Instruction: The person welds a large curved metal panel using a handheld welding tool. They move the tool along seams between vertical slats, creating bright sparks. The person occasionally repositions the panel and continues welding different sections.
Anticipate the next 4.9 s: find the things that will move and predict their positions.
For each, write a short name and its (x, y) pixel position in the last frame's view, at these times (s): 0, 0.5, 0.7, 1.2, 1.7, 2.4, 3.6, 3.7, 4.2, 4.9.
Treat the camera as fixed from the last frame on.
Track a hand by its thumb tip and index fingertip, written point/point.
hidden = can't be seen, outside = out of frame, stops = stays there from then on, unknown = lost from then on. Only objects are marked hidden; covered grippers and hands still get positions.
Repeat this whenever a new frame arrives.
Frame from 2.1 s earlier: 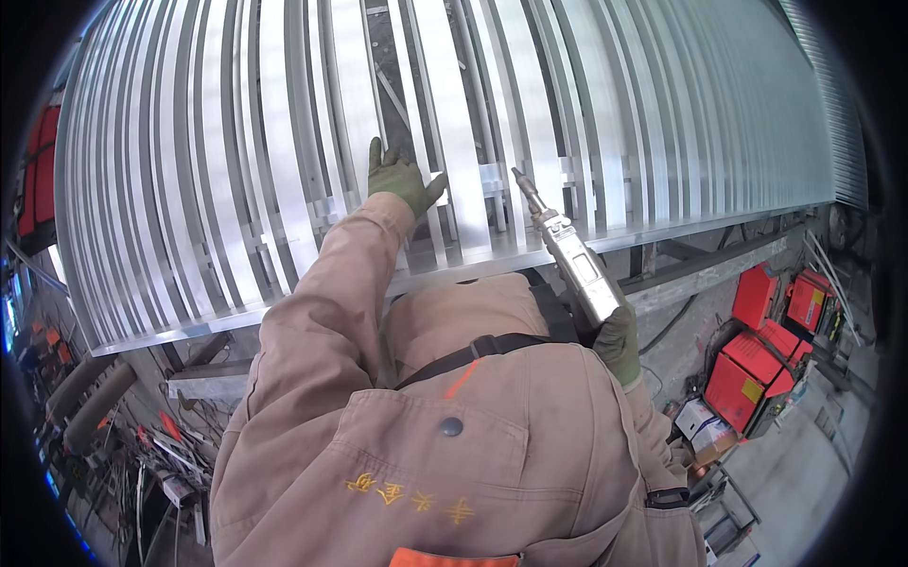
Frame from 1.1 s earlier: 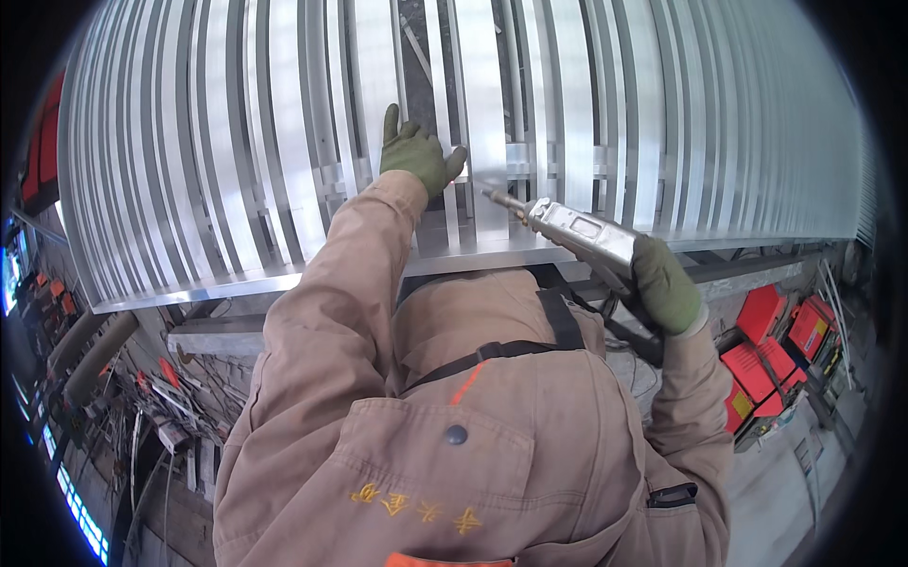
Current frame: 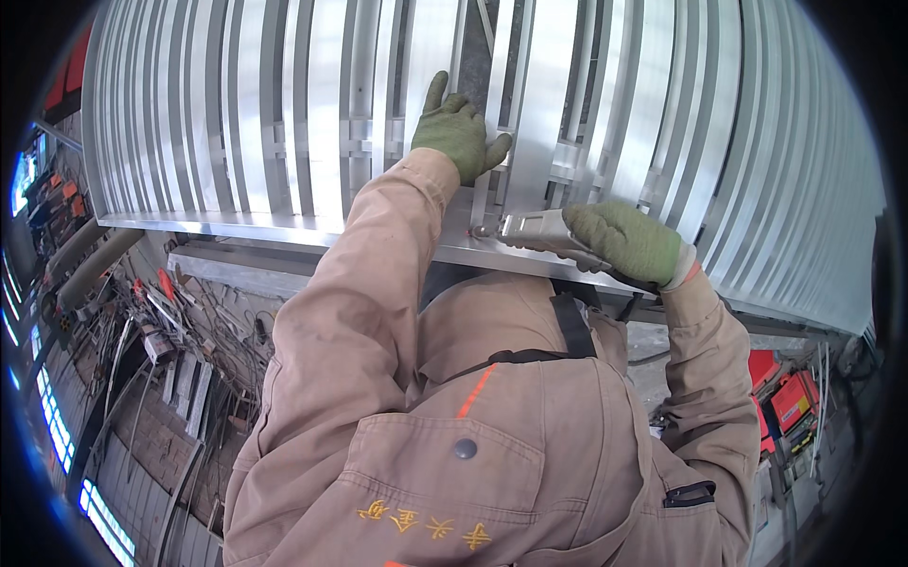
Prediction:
silver handheld laser welding gun: (550, 231) (548, 232) (547, 232) (550, 233) (555, 234) (662, 320) (647, 350) (645, 345) (642, 338) (640, 332)
left hand: (507, 138)/(467, 124) (512, 135)/(468, 128) (512, 135)/(468, 126) (512, 136)/(468, 131) (508, 136)/(467, 133) (492, 128)/(469, 90) (518, 166)/(485, 135) (535, 168)/(488, 133) (543, 173)/(488, 111) (537, 166)/(486, 114)
right hand: (566, 215)/(556, 222) (566, 221)/(557, 227) (560, 215)/(555, 236) (566, 215)/(554, 227) (572, 218)/(564, 229) (690, 400)/(662, 313) (658, 413)/(652, 328) (659, 409)/(647, 327) (659, 404)/(644, 322) (660, 399)/(647, 310)

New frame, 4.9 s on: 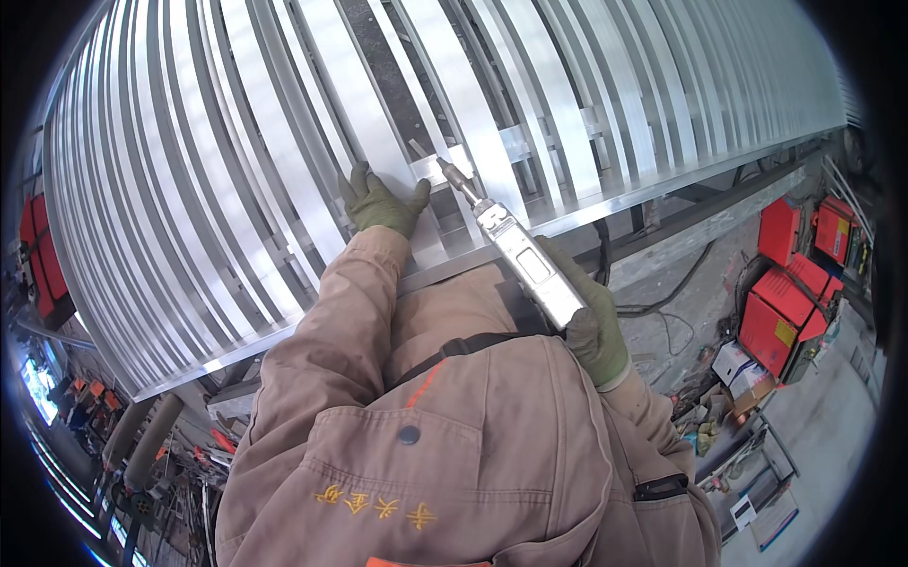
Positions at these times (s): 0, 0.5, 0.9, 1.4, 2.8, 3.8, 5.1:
silver handheld laser welding gun: (529, 264) (535, 248) (538, 236) (491, 192) (455, 211) (461, 212) (485, 205)
left hand: (426, 188)/(366, 174) (425, 188)/(368, 176) (402, 189)/(366, 177) (332, 261)/(315, 259) (329, 256)/(315, 259) stops

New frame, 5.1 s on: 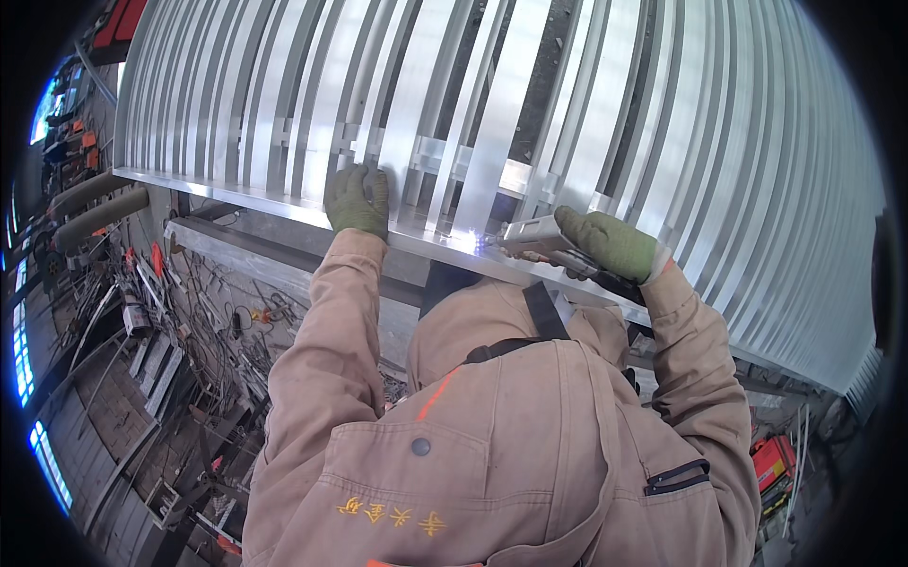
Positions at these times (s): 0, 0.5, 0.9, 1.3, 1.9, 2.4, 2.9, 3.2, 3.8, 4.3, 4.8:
silver handheld laser welding gun: (546, 238) (550, 239) (550, 242) (570, 268) (622, 322) (639, 333) (631, 330) (628, 328) (625, 325) (627, 318) (616, 322)
left hand: (378, 173)/(364, 170) (379, 175)/(365, 170) (379, 173)/(364, 169) (381, 174)/(367, 169) (422, 153)/(403, 138) (548, 171)/(523, 145) (547, 167)/(514, 159) (547, 167)/(515, 158) (550, 182)/(518, 167) (542, 179)/(521, 168) (502, 226)/(495, 219)
right hand: (558, 210)/(557, 253) (565, 211)/(556, 239) (562, 212)/(570, 263) (596, 276)/(571, 251) (635, 378)/(624, 316) (656, 383)/(641, 328) (651, 382)/(636, 324) (649, 382)/(633, 323) (651, 380)/(632, 317) (646, 365)/(629, 315) (636, 370)/(623, 316)

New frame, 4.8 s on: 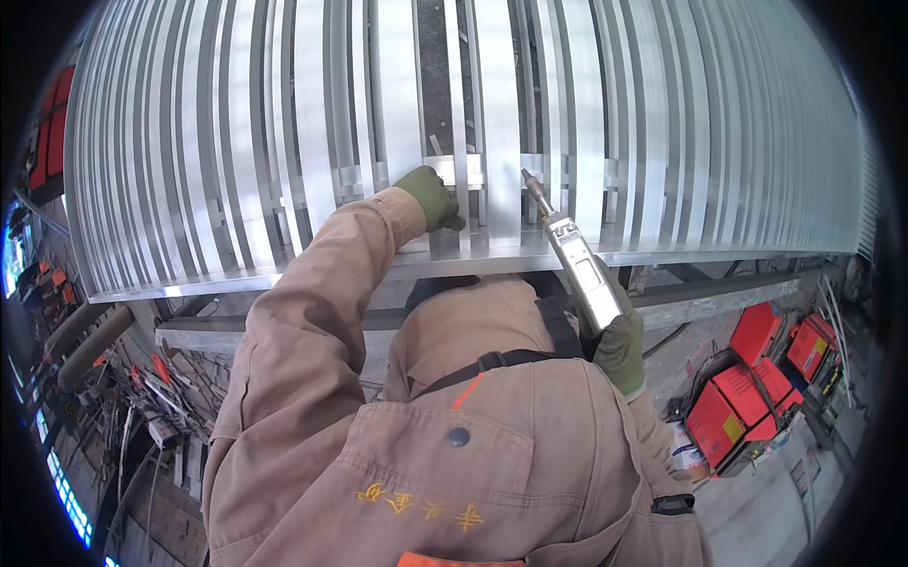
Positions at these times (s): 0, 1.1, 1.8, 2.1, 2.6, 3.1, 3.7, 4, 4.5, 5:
silver handheld laser welding gun: (585, 275) (584, 277) (592, 267) (634, 204) (544, 205) (534, 205) (523, 197) (526, 203) (528, 196) (530, 204)
left hand: (449, 223)/(440, 220) (449, 226)/(434, 219) (451, 221)/(440, 209) (398, 215)/(387, 199) (367, 206)/(346, 209) (369, 204)/(345, 210) (374, 205)/(365, 213) (374, 200)/(352, 209) (378, 194)/(361, 203) (381, 204)/(362, 212)
right hand: (620, 316)/(593, 265) (624, 321)/(593, 267) (634, 296)/(596, 266) (711, 197)/(634, 199) (550, 170)/(560, 209) (531, 168)/(538, 210) (530, 174)/(538, 191) (529, 169)/(536, 192) (527, 165)/(533, 198) (531, 182)/(536, 200)

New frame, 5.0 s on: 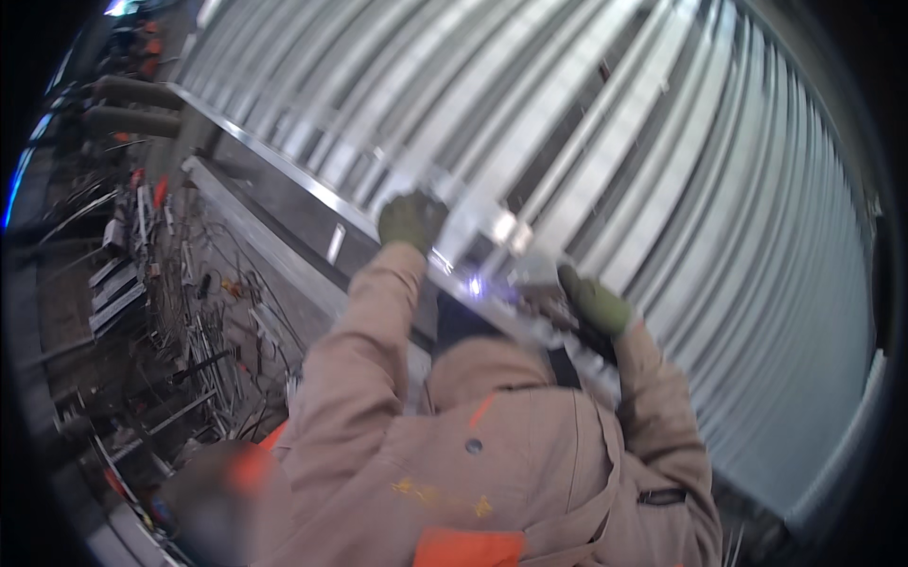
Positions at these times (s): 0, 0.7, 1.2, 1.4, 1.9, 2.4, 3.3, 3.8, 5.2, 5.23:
silver handheld laser welding gun: (546, 291) (545, 294) (547, 296) (551, 300) (589, 318) (583, 355) (600, 367) (601, 362) (571, 309) (571, 308)
left hand: (443, 212)/(425, 206) (437, 200)/(417, 193) (437, 202)/(418, 193) (436, 203)/(416, 194) (444, 204)/(423, 198) (495, 211)/(483, 191) (501, 272)/(503, 241) (527, 274)/(506, 241) (467, 226)/(449, 217) (466, 225)/(449, 217)
right hand: (559, 273)/(551, 293) (563, 270)/(547, 297) (565, 272)/(549, 296) (569, 276)/(551, 311) (615, 353)/(596, 312) (584, 395)/(595, 354) (603, 405)/(611, 363) (604, 401)/(613, 358) (591, 286)/(569, 316) (591, 286)/(568, 316)

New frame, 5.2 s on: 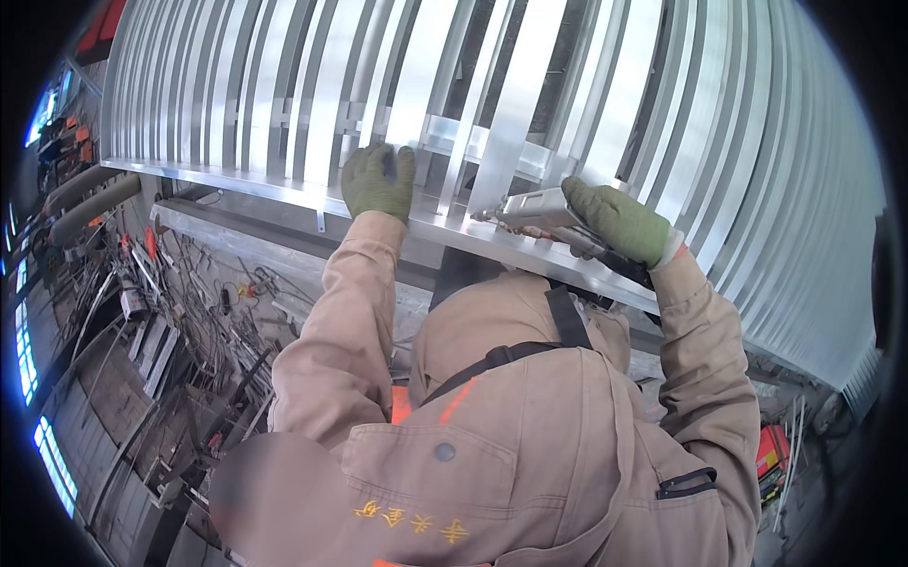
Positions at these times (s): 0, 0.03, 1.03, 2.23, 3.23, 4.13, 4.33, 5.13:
silver handheld laser welding gun: (549, 213) (548, 211) (536, 212) (533, 215) (549, 222) (558, 223) stops
right hand: (561, 179)/(553, 219) (561, 179)/(552, 218) (549, 183)/(541, 221) (548, 222)/(534, 200) (565, 190)/(559, 231) (572, 194)/(570, 239) (579, 197)/(571, 237) (583, 199)/(579, 242)

